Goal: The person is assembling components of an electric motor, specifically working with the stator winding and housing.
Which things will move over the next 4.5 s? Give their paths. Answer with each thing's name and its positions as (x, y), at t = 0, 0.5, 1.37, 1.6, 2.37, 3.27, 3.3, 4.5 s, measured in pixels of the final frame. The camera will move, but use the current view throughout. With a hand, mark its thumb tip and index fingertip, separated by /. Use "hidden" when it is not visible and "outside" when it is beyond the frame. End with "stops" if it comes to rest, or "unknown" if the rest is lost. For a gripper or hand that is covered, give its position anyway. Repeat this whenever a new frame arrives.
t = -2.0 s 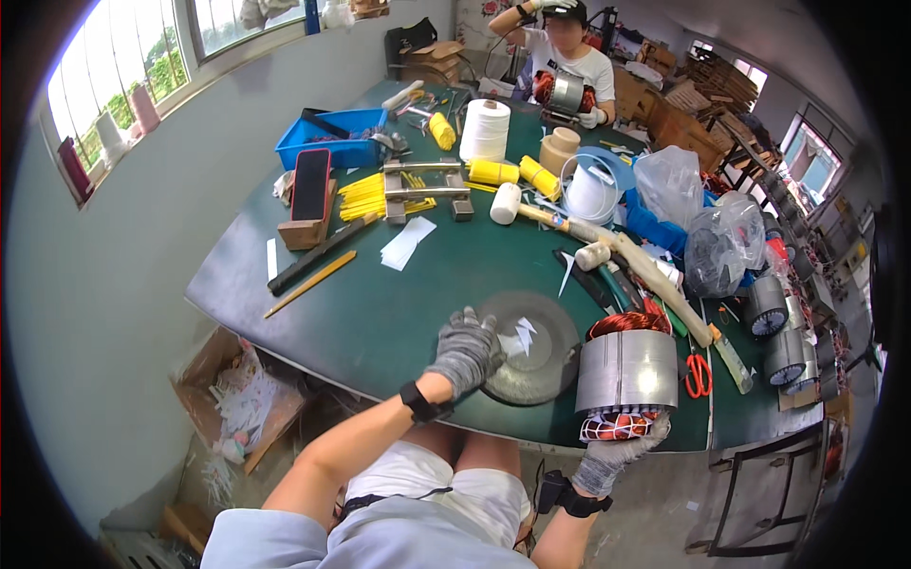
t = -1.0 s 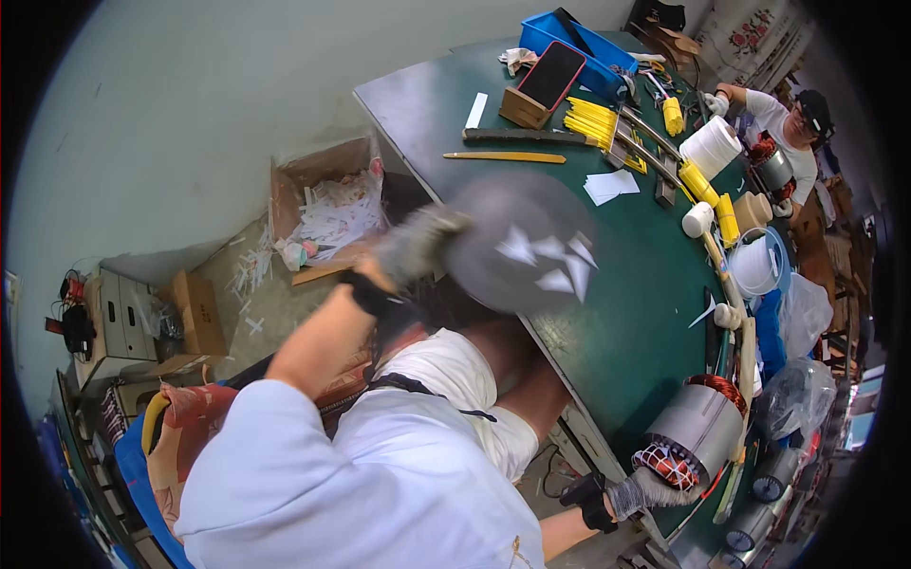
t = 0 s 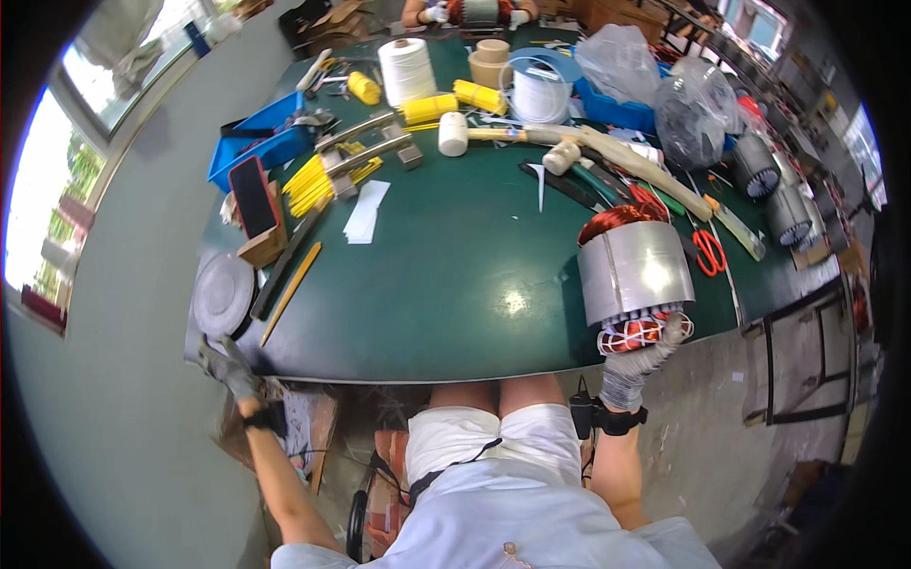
motor stator with laced copper windings: (635, 277) (603, 269) (574, 261) (578, 265) (592, 247) stops
black tape-wrapped metal bar: hidden (669, 236) (669, 236) (669, 236) (669, 236) (669, 236) (669, 236) (653, 220)
left hand: (220, 332)/(200, 335) (281, 350)/(285, 344) (285, 331)/(286, 325) (289, 329)/(290, 323) unknown
right hand: (677, 316)/(668, 303) (570, 319)/(609, 302) (492, 297)/(529, 256) (512, 294)/(538, 257) (527, 293)/(543, 266) (688, 233)/(688, 233) (696, 229)/(695, 230) (673, 244)/(680, 229)

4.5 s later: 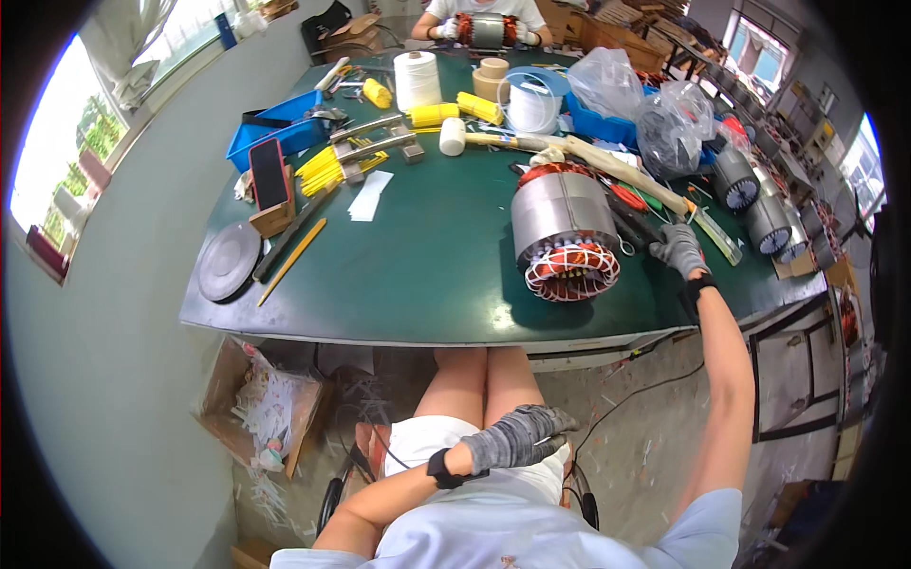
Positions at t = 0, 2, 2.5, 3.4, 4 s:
black tape-wrapped metal bar: (635, 223) (461, 213) (408, 219) stops
large white mallet with wooden handle: (487, 139) (700, 129) (650, 270) (637, 228) (691, 279)
left hand: (561, 439)/(577, 422) (471, 211)/(472, 218) (405, 235)/(396, 212) (470, 224)/(483, 197) (475, 325)/(483, 300)
right hand: (656, 249)/(663, 236) (706, 146)/(702, 124) (642, 279)/(646, 268) (629, 238)/(636, 227) (683, 275)/(680, 276)

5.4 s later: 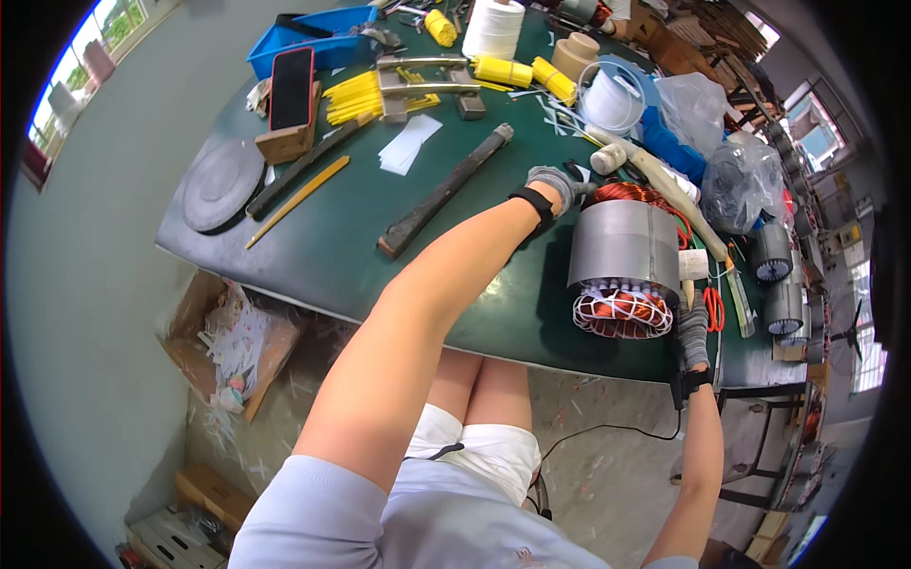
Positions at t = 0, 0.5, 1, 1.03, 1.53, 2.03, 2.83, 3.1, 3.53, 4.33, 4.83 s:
motor stator with laced copper windings: (625, 259) (625, 259) (625, 259) (625, 259) (655, 271) (658, 263) (673, 282) (673, 282) (673, 282) (689, 299) (655, 266)
black tape-wrapped metal bar: (446, 189) (446, 189) (446, 189) (446, 189) (446, 189) (446, 189) (446, 189) (439, 186) (629, 249) (687, 292) (612, 444)
large white mallet with wooden handle: (690, 292) (686, 286) (677, 290) (676, 289) (673, 266) (772, 252) (701, 315) (700, 311) (683, 306) (754, 338) (750, 343)
left hand: (559, 197)/(588, 184) (524, 309)/(522, 303) (584, 223)/(593, 181) (593, 249)/(610, 210) (629, 310)/(677, 280) (669, 317)/(693, 292) (516, 198)/(525, 172) (422, 216)/(414, 187) (621, 268)/(608, 259) (674, 321)/(668, 304) (594, 467)/(589, 455)
right hand: (678, 292)/(687, 289) (674, 289)/(685, 283) (669, 298)/(683, 288) (667, 296)/(681, 286) (662, 270)/(669, 260) (760, 247)/(759, 241) (696, 323)/(688, 323) (689, 318)/(687, 316) (673, 313)/(667, 300) (739, 362)/(742, 348) (740, 355)/(749, 346)

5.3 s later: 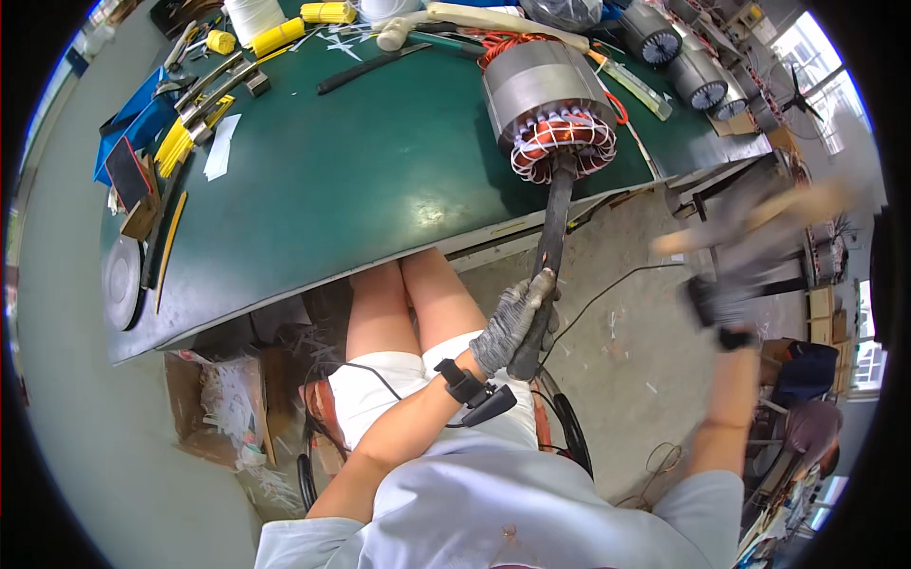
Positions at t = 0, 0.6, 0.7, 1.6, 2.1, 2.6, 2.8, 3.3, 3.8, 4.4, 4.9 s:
black tape-wrapped metal bar: (548, 263) (580, 276) (579, 274) (541, 277) (512, 278) (522, 285) (510, 276) (496, 293) (465, 293) (432, 287) (419, 305)
large white mallet with wooden handle: (776, 211) (751, 257) (836, 286) (802, 286) (646, 251) (749, 216) (624, 264) (716, 118) hidden (515, 276) (599, 116)
left hand: (571, 278)/(575, 308) (593, 289)/(589, 311) (588, 286)/(584, 308) (560, 289)/(562, 308) (533, 280)/(547, 304) (529, 296)/(537, 316) (523, 291)/(530, 308) (518, 306)/(525, 321) (492, 307)/(502, 321) (457, 294)/(478, 317) (454, 311)/(467, 329)
right hand: (685, 191)/(681, 172) (798, 336)/(796, 318) (754, 316)/(753, 299) (749, 227)/(757, 188) (654, 288)/(655, 268) (833, 285)/(815, 251) (620, 286)/(624, 267) (734, 206)/(728, 172) (870, 247)/(865, 248) (517, 267)/(534, 224) (611, 186)/(612, 163)

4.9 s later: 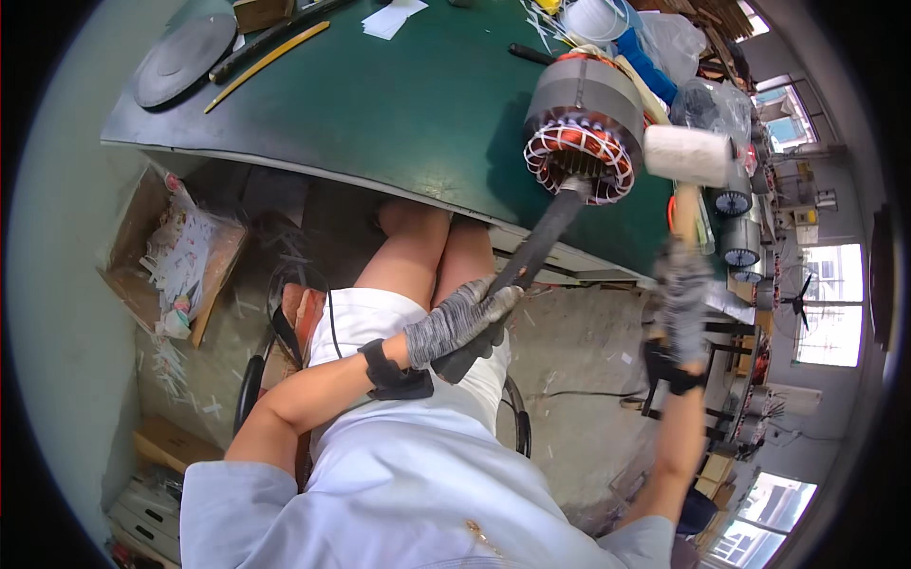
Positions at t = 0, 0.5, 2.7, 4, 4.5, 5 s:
black tape-wrapped metal bar: (518, 273) (512, 255) (476, 247) (434, 234) (406, 225) (410, 216)
large white mallet with wooden handle: (686, 211) (739, 291) (560, 252) (745, 145) (862, 295) (722, 294)
left hand: (521, 290)/(509, 310) (510, 285)/(503, 303) (467, 262)/(471, 277) (435, 258)/(436, 273) (411, 248)/(415, 258) (398, 241)/(413, 261)
right hand: (666, 259)/(672, 244) (669, 351)/(663, 346) (607, 131)/(619, 83) (689, 240)/(683, 217) (818, 278)/(818, 249) (625, 302)/(632, 282)

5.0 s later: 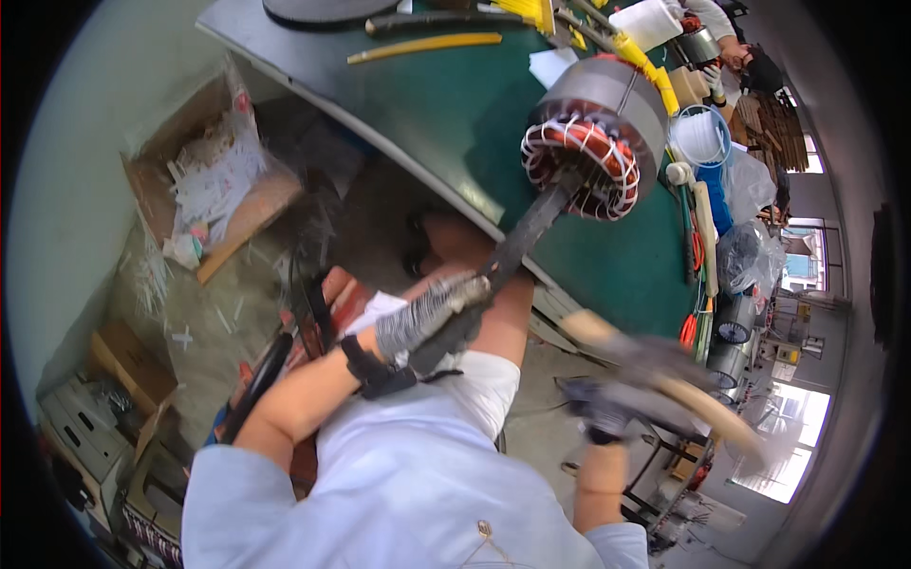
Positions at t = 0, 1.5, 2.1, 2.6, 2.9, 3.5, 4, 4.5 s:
motor stator with laced copper windings: (595, 135) (595, 135) (588, 103) (657, 215) (642, 251) (644, 264) (686, 319) (689, 330)
black tape-wrapped metal bar: (501, 267) (451, 240) (507, 28) (653, 126) (617, 205) (680, 256) (591, 380) (594, 393)
large white mallet with wooden handle: (705, 405) (669, 292) (584, 346) (647, 360) (692, 310) (692, 295) (719, 373) (724, 365)
left hand: (486, 288)/(485, 306) (442, 273)/(430, 290) (503, 62)/(505, 46) (678, 138)/(653, 118) (630, 207)/(614, 214) (685, 282)/(674, 266) (573, 413)/(562, 398) (601, 402)/(581, 403)
right hand: (627, 388)/(637, 374) (628, 335)/(642, 318) (567, 370)/(564, 363) (632, 368)/(631, 352) (673, 329)/(677, 312) (679, 296)/(677, 293) (708, 379)/(710, 364) (713, 375)/(713, 363)

